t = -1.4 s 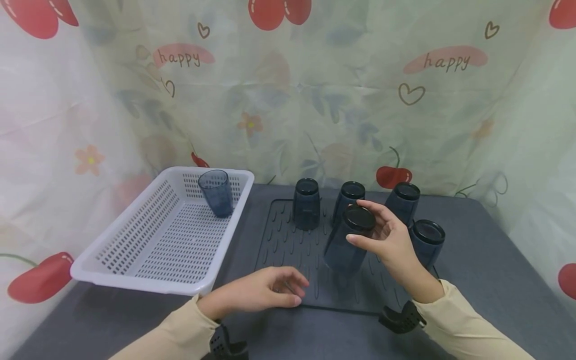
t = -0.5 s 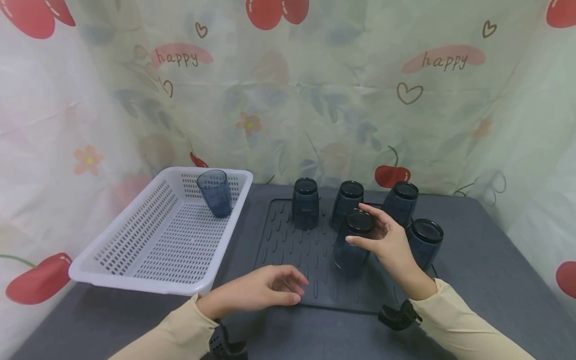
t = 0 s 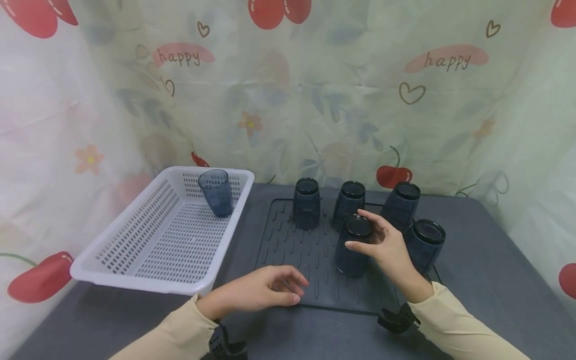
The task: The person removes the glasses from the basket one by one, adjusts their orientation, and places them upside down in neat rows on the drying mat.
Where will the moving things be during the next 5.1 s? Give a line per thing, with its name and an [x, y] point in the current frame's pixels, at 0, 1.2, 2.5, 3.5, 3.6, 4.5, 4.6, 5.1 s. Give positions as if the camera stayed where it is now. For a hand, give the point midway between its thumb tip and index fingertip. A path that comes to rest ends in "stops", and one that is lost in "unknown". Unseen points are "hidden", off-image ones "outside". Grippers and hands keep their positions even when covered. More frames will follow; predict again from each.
left hand: [303, 289] [303, 288] [284, 237] [233, 159] [227, 155] [202, 154] [201, 157] [203, 164]

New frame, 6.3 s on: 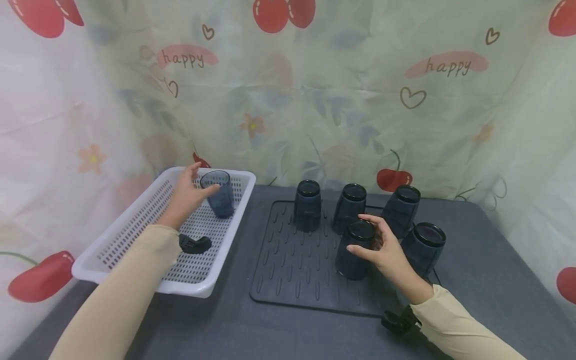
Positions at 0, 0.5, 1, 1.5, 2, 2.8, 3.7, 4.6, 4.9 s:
dark blue glass: [218, 194] [218, 194] [218, 194] [218, 194] [218, 194] [219, 194] [219, 195] [214, 205] [212, 208]
left hand: [212, 173] [214, 178] [214, 181] [215, 183] [215, 182] [220, 180] [220, 181] [215, 190] [214, 193]

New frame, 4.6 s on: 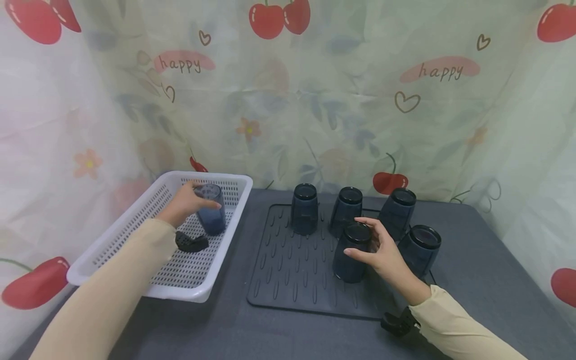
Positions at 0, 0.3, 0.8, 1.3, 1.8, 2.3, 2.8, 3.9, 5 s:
dark blue glass: [211, 209] [209, 212] [208, 217] [197, 210] [190, 194] [188, 180] [212, 182] [269, 200] [306, 221]
left hand: [212, 194] [211, 196] [213, 200] [201, 195] [190, 177] [182, 168] [200, 170] [251, 191] [284, 208]
right hand: [348, 232] [349, 232] [349, 231] [353, 226] [357, 219] [361, 215] [362, 213] [348, 216] [332, 224]

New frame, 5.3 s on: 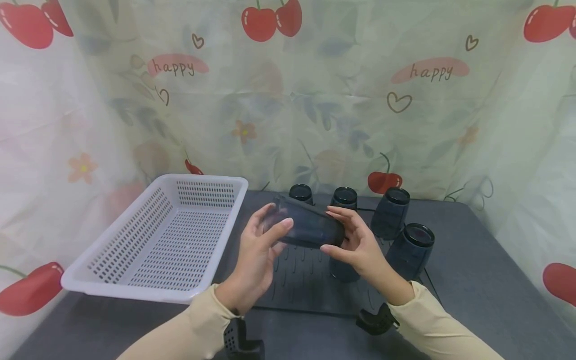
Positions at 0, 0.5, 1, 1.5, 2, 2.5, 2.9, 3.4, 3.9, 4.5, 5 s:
dark blue glass: [304, 223] [310, 226] [313, 229] [316, 232] [322, 234] [322, 238] [325, 240] [332, 243] [329, 246] [321, 245] [307, 233]
left hand: [282, 211] [287, 212] [288, 215] [290, 219] [294, 230] [297, 242] [299, 244] [283, 240] [280, 262] [282, 280] [281, 282]
right hand: [325, 225] [321, 228] [323, 232] [326, 234] [335, 229] [341, 225] [343, 222] [344, 223] [339, 225] [329, 222] [311, 213]

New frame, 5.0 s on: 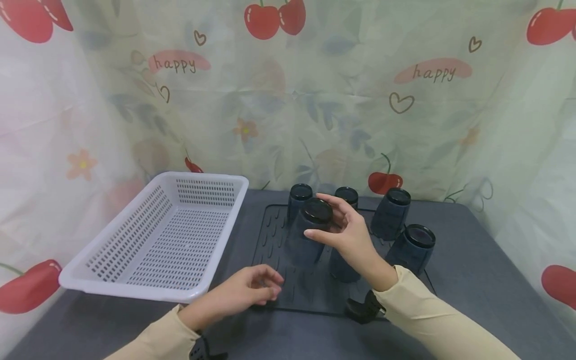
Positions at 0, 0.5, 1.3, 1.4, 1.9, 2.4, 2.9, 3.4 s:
dark blue glass: [308, 233] [296, 238] [293, 247] stops
right hand: [312, 212] [296, 219] [291, 227] stops

